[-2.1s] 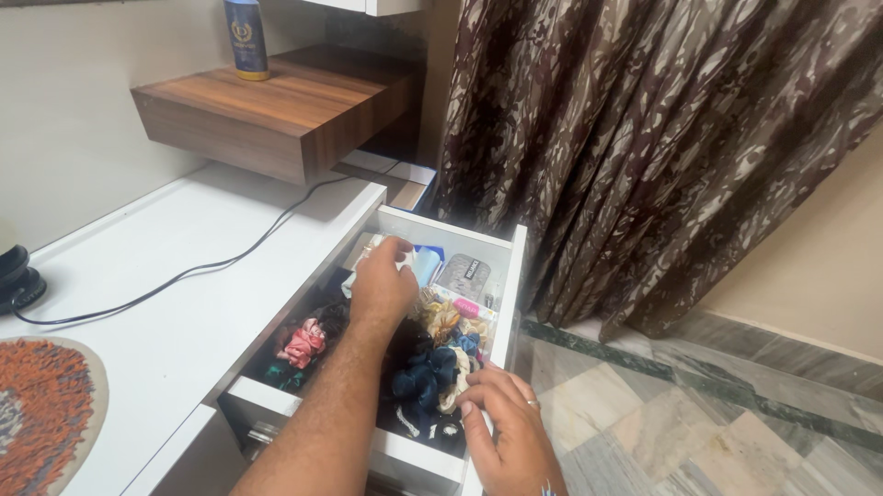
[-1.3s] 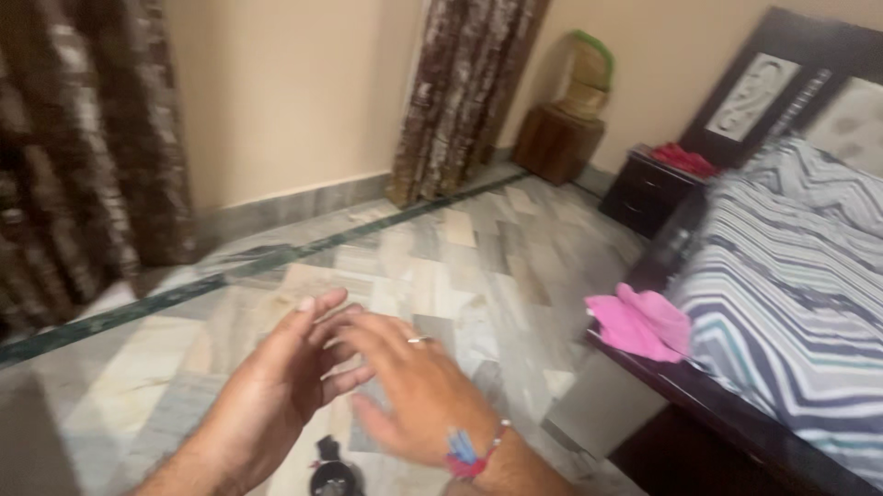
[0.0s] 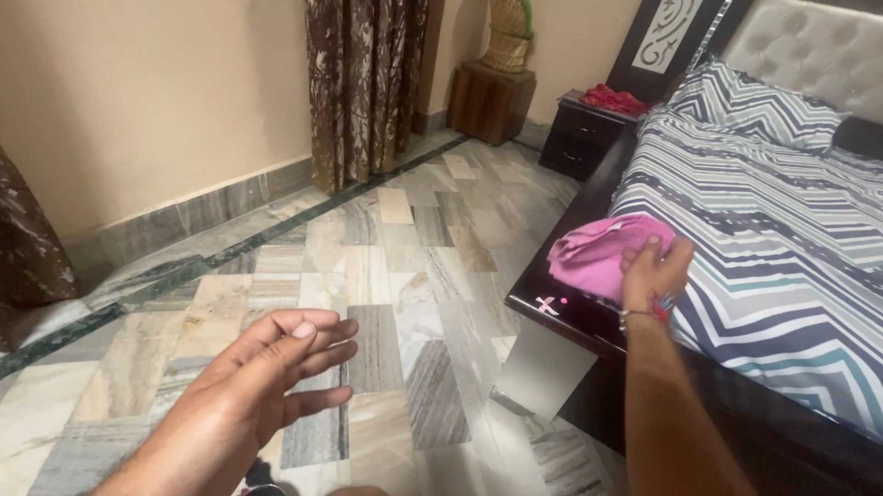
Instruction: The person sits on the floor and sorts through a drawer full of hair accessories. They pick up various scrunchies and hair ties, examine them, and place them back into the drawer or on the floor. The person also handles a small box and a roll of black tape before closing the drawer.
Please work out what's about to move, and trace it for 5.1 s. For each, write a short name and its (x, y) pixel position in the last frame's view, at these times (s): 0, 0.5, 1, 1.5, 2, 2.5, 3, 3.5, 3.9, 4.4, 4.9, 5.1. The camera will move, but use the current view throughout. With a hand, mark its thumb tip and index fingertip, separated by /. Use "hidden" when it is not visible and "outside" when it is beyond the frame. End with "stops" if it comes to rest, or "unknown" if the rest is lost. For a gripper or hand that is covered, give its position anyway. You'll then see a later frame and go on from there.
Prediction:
pink cloth: (604, 255) (708, 264) (708, 269) (708, 269) (708, 269) (708, 269) hidden hidden hidden hidden hidden hidden
pale pink bow hair clip: (546, 304) (546, 304) (546, 304) (546, 304) (542, 307) (540, 315) (319, 287) outside outside outside outside outside
left hand: (295, 327)/(326, 325) (315, 336)/(349, 333) (294, 333)/(332, 335) (298, 334)/(332, 333) (315, 308)/(360, 307) (449, 356)/(452, 270) (263, 313)/(270, 289) outside outside outside outside outside
right hand: (655, 239)/(660, 243) (675, 275)/(711, 260) (564, 301)/(571, 296) (571, 289)/(580, 292) (553, 297)/(568, 292) (544, 315)/(553, 313) (327, 287)/(338, 296) outside outside outside (7, 487)/outside outside

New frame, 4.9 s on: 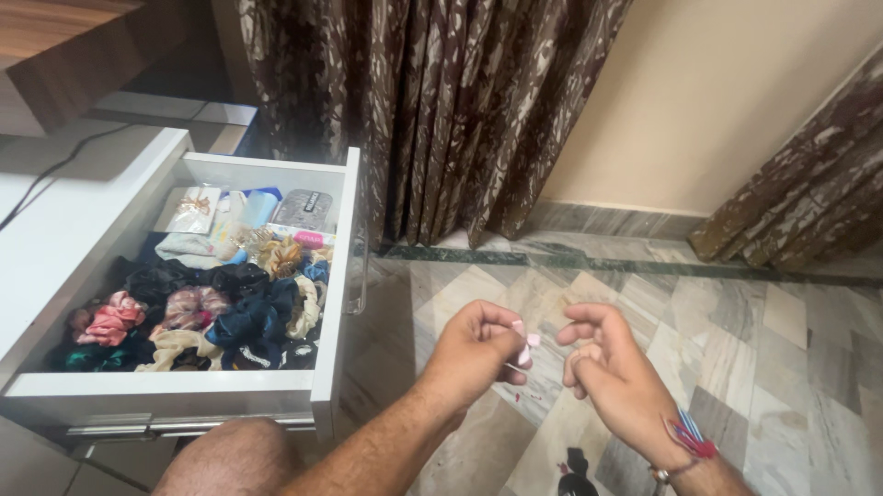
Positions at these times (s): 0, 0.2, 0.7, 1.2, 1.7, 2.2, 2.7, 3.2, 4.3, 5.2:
pale pink bow hair clip: (526, 347) (533, 346) (520, 317) (392, 243) (178, 195) (180, 187) hidden hidden hidden hidden
white drawer of hair accessories: (200, 287) (200, 287) (200, 287) (200, 287) (200, 287) (200, 287) (214, 278) (176, 270) (136, 272) (136, 272)
white drawer with patterned cloth: hidden hidden hidden hidden hidden hidden hidden hidden (196, 318) (214, 285)
left hand: (519, 337)/(516, 324) (528, 340)/(520, 323) (513, 315)/(519, 316) (374, 234)/(376, 227) (193, 215)/(176, 203) (184, 195)/(177, 180) (356, 354)/(365, 326) (253, 329)/(309, 274) (253, 344)/(236, 305) (264, 331)/(253, 338)
right hand: (580, 366)/(569, 319) (556, 355)/(564, 317) (528, 344)/(536, 304) (430, 313)/(465, 245) (417, 318)/(433, 286) (411, 338)/(414, 311) (411, 352)/(412, 325) (412, 354)/(417, 336) (428, 316)/(429, 276) (465, 330)/(463, 299)

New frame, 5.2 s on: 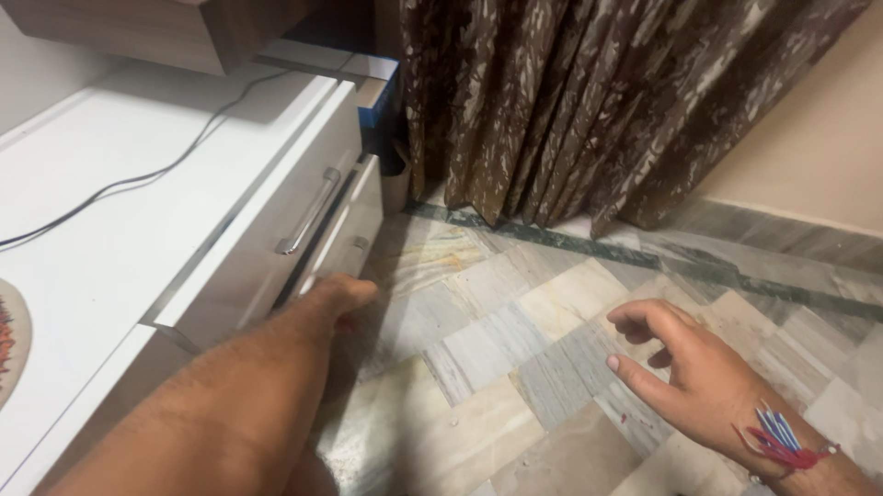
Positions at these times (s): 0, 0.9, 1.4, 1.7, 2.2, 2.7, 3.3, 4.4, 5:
small black bowl: hidden hidden hidden hidden hidden hidden outside (598, 381) (592, 389)
white drawer with patterned cloth: (341, 248) (381, 298) (375, 292) (379, 291) (361, 284) (344, 272) (299, 279) stops
left hand: (375, 301)/(363, 305) (470, 332)/(454, 305) (463, 341)/(458, 273) (462, 342)/(479, 266) (436, 325)/(475, 260) (341, 353)/(349, 330) (572, 459)/(601, 416) (613, 335)/(621, 362) (619, 341)/(629, 373)
right hand: (613, 364)/(612, 323) (602, 387)/(605, 359) (617, 382)/(619, 339) (614, 371)/(615, 332) (633, 373)/(630, 336) (677, 395)/(674, 366) outside (594, 406)/(649, 338) (623, 394)/(629, 378)

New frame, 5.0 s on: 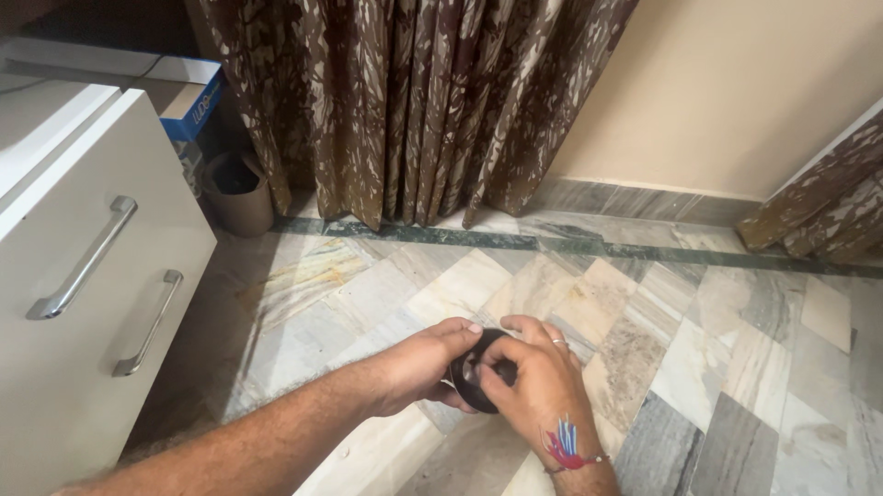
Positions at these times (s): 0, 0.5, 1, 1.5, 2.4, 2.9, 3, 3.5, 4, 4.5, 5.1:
small black bowl: (479, 369) (477, 378) (463, 389) (464, 389) (450, 321) (445, 321) (441, 319) (334, 347) outside hidden hidden
black hair dye brush: (595, 492) (595, 492) (580, 492) (577, 495) (444, 292) (413, 289) (403, 292) (266, 351) hidden hidden hidden
left hand: (474, 324)/(490, 351) (467, 336)/(484, 356) (465, 341)/(475, 370) (463, 340)/(474, 370) (422, 280)/(444, 283) (443, 289)/(450, 287) (444, 289)/(445, 288) (328, 307)/(335, 300) outside unknown
right hand: (484, 374)/(488, 357) (587, 405)/(584, 386) outside outside (468, 324)/(469, 300) (459, 323)/(461, 302) (451, 323)/(454, 302) (410, 328)/(425, 311) outside outside outside

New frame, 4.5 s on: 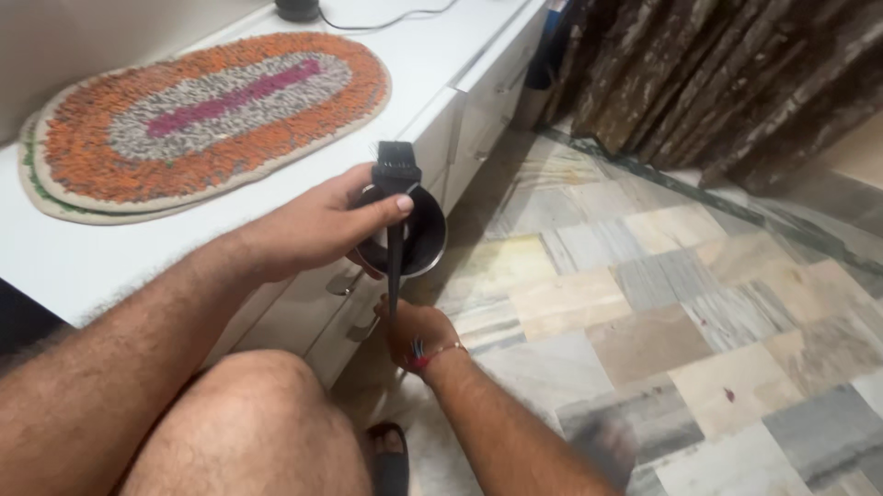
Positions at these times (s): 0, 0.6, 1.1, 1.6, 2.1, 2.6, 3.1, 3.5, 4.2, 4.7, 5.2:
small black bowl: (403, 231) (364, 264) (364, 260) (382, 262) (449, 296) (509, 261) (501, 279) (478, 281) (478, 281) hidden hidden
black hair dye brush: (396, 204) (381, 235) (376, 228) (400, 233) (453, 274) (505, 243) (497, 263) (476, 266) (476, 266) hidden hidden
white drawer with blue box and pink purse: (362, 320) (348, 346) (410, 316) (439, 313) (439, 313) (439, 313) (439, 313) (439, 313) (418, 307) (342, 301) (342, 301)
left hand: (403, 203)/(406, 188) (401, 250)/(411, 213) (389, 225)/(392, 192) (411, 238)/(406, 206) (467, 273)/(444, 257) (512, 256)/(492, 250) (498, 284)/(482, 271) (475, 321)/(476, 294) (306, 237)/(322, 183) (306, 228)/(304, 176) (333, 238)/(313, 159)
right hand: (399, 333)/(384, 313) (402, 324)/(395, 318) (497, 362)/(499, 354) (566, 379)/(566, 362) (541, 287)/(548, 271) (545, 271)/(543, 263) (542, 286)/(540, 274) (549, 307)/(557, 306) (456, 347)/(476, 345) (434, 328)/(451, 286) (457, 178)/(477, 124)

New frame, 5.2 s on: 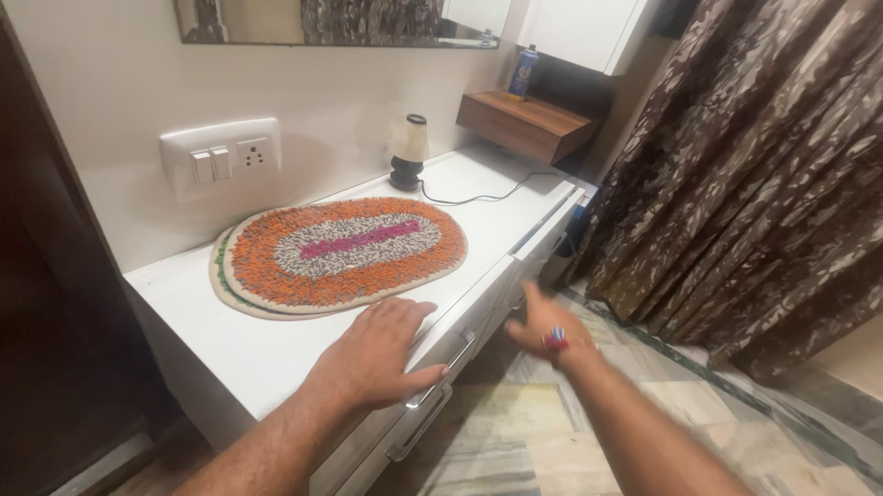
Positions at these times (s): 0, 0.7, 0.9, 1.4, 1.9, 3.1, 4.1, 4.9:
white drawer of hair accessories: (548, 234) (551, 224) (556, 238) (561, 253) (563, 252) (551, 234) (551, 234) hidden
left hand: (438, 373)/(426, 309) (437, 363)/(424, 296) (434, 362)/(420, 295) (428, 363)/(419, 303) (426, 358)/(417, 300) (431, 356)/(416, 292) (439, 358)/(438, 287) (235, 253)/(211, 229)
right hand: (513, 327)/(529, 286) (537, 258)/(535, 257) (555, 269)/(561, 258) (589, 256)/(577, 239) (576, 290)/(597, 286) (467, 312)/(484, 311) (457, 369)/(490, 315) (267, 296)/(245, 254)

